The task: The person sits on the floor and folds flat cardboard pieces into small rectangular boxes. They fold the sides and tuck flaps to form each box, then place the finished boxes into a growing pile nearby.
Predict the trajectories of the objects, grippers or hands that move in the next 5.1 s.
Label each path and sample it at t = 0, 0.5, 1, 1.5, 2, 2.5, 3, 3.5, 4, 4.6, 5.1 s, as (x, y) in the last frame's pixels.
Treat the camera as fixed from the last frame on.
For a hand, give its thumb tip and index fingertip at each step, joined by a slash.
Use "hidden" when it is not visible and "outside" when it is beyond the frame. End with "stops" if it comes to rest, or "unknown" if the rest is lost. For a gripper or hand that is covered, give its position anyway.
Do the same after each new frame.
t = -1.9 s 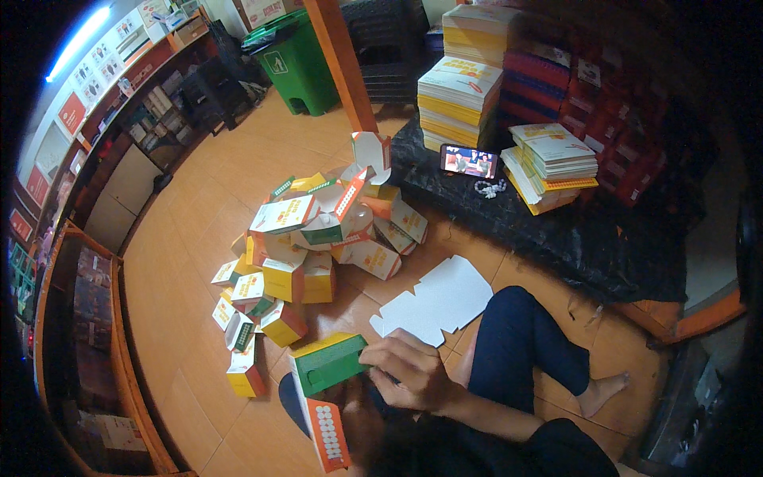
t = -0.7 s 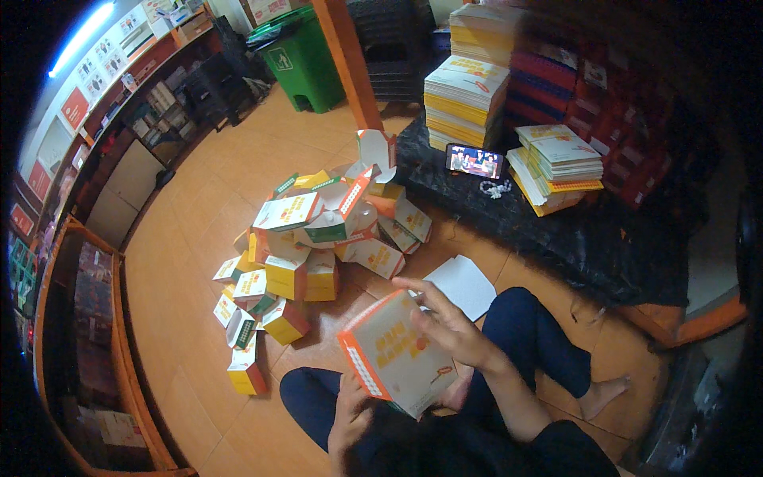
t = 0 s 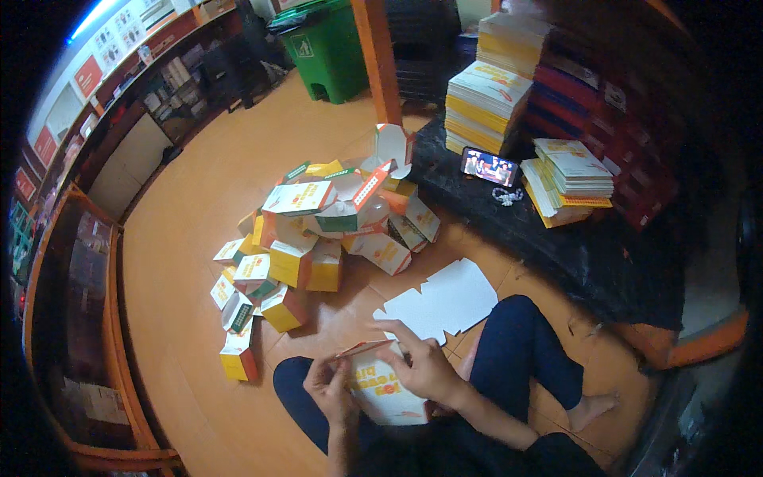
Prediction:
folded yellow and white printed box: (384, 384) (365, 334) (360, 368) (298, 165) (324, 212) stops
bunch of flat printed cardboard box blanks: (439, 303) (439, 303) (439, 303) (439, 303) (439, 303) (439, 303) (435, 311) (438, 307) (455, 319) hidden hidden
left hand: (338, 360)/(337, 355) (366, 371)/(358, 351) (322, 372)/(329, 357) (327, 360)/(337, 344) (343, 358)/(351, 350) (343, 357)/(351, 350) (347, 358)/(351, 350) (370, 325)/(365, 319) (382, 327)/(380, 313) (436, 345)/(438, 349) (444, 351)/(445, 330)
right hand: (380, 354)/(375, 337) (387, 333)/(385, 326) (362, 370)/(345, 337) (328, 194)/(332, 182) (414, 310)/(402, 292) (415, 310)/(406, 291) (414, 311)/(402, 288) (397, 324)/(379, 301) (403, 323)/(399, 303) (429, 356)/(426, 349) (398, 358)/(397, 350)

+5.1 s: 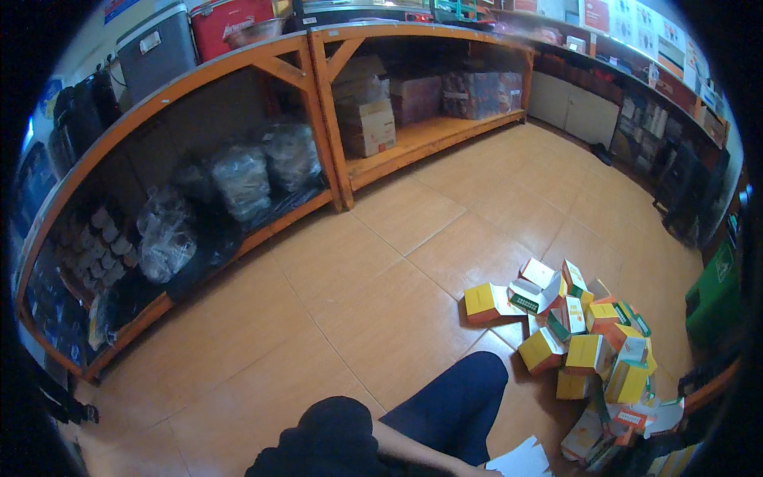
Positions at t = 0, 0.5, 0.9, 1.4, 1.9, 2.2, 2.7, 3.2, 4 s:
right hand: (510, 469)/(511, 464) (512, 473)/(510, 468) outside outside outside outside outside outside outside

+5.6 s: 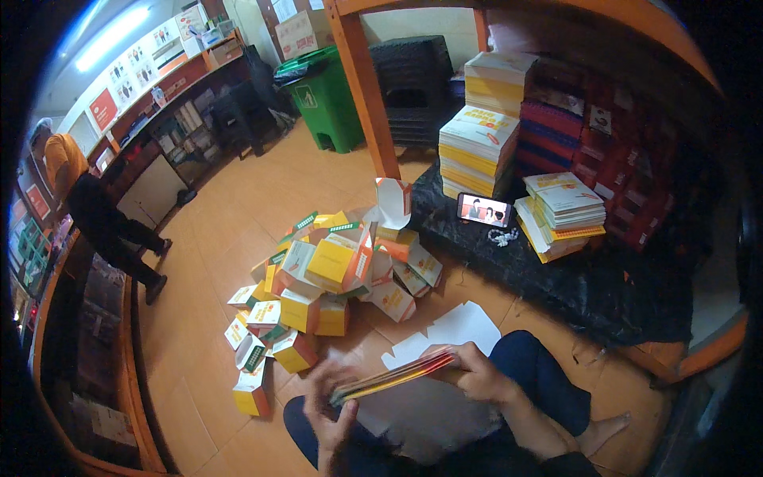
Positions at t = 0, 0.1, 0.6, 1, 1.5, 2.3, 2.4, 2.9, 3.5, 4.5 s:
bunch of flat printed cardboard box blanks: (411, 396) (422, 411) (433, 430) (449, 439) (446, 448) (443, 465) (442, 461) (453, 456) (447, 460) (452, 424)
left hand: (355, 394)/(342, 374) (378, 393)/(354, 367) (377, 397)/(382, 393) (384, 419)/(380, 412) (382, 443)/(381, 445) (391, 447)/(392, 447) (394, 446)/(397, 446) (401, 442)/(404, 442) (395, 440)/(397, 443) (404, 449)/(425, 424)
right hand: (427, 374)/(412, 364) (420, 391)/(405, 383) (394, 414)/(387, 407) (384, 456)/(395, 429) (406, 465)/(411, 446) outside/(457, 450) (444, 476)/(459, 442) (473, 437)/(455, 423) (489, 456)/(506, 446) (492, 348)/(490, 344)

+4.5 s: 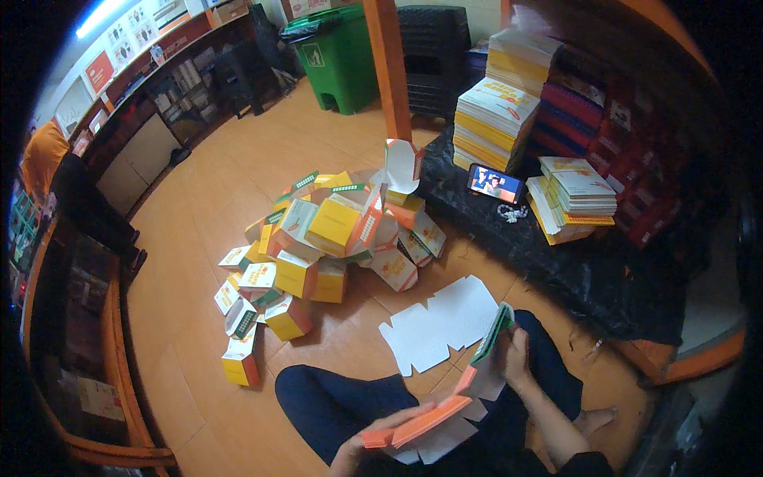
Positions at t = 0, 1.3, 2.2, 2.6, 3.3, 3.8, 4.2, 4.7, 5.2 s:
bunch of flat printed cardboard box blanks: (453, 403) (430, 399) (425, 392) (421, 423) (431, 331) (418, 348) (425, 345) (416, 343) (434, 378)
left hand: (408, 429)/(425, 402) (391, 376)/(393, 363) (385, 374)/(372, 355) (368, 386)/(382, 384) (388, 353)/(399, 346) (357, 346)/(385, 339) (368, 348)/(393, 348) (379, 352)/(360, 339) (358, 374)/(365, 366)
right hand: (497, 326)/(494, 322) (450, 372)/(438, 365) (445, 379)/(433, 354) (447, 385)/(432, 371) (429, 366)/(428, 360) (415, 378)/(427, 382) (384, 372)/(391, 358) (430, 357)/(429, 351) (399, 354)/(397, 342)

